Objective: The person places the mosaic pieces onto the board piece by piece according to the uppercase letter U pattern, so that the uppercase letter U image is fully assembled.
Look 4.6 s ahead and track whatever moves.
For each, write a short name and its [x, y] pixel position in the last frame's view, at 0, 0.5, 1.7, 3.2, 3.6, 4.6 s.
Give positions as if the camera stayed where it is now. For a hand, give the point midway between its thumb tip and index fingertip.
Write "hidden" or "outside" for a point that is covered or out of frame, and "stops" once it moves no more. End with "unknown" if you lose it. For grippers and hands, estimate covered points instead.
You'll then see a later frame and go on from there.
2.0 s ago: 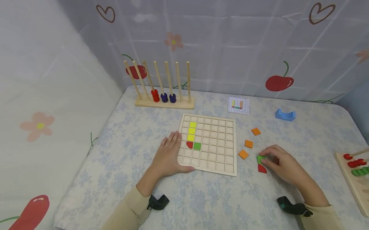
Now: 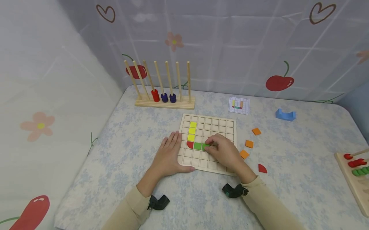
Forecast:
red quarter-circle tile: [262, 169] [262, 169] [262, 169] [254, 157] [236, 149] [214, 146]
right hand: [206, 147] [206, 150] [261, 161] [252, 159] [235, 152] [211, 149]

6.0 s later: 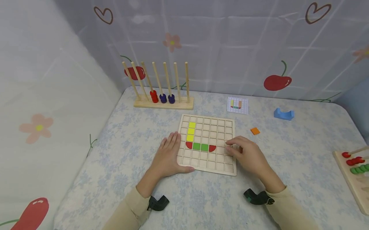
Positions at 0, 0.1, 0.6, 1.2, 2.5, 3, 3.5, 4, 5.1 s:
orange square tile: [243, 154] [243, 154] [243, 154] [241, 153] [243, 154] [236, 146] [219, 140] [213, 140] [213, 141]
right hand: [227, 147] [233, 148] [244, 151] [242, 154] [244, 155] [237, 146] [219, 141] [213, 141] [218, 142]

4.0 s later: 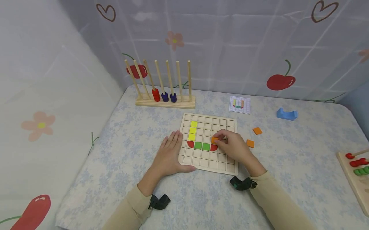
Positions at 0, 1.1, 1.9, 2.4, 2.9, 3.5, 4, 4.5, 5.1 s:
orange square tile: [250, 143] [250, 143] [249, 144] [249, 143] [250, 143] [244, 139] [223, 134] [216, 133] [215, 134]
right hand: [215, 140] [220, 141] [249, 144] [250, 144] [251, 144] [244, 140] [223, 134] [216, 133] [216, 133]

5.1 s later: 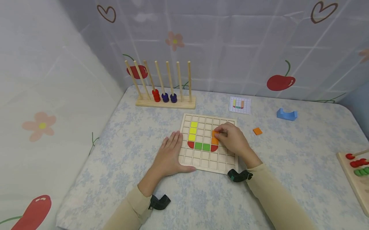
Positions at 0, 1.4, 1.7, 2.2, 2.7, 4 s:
orange square tile: [257, 131] [256, 130] [256, 130] [257, 131] [248, 128] hidden
right hand: [216, 134] [258, 131] [258, 131] [257, 131] [249, 127] unknown

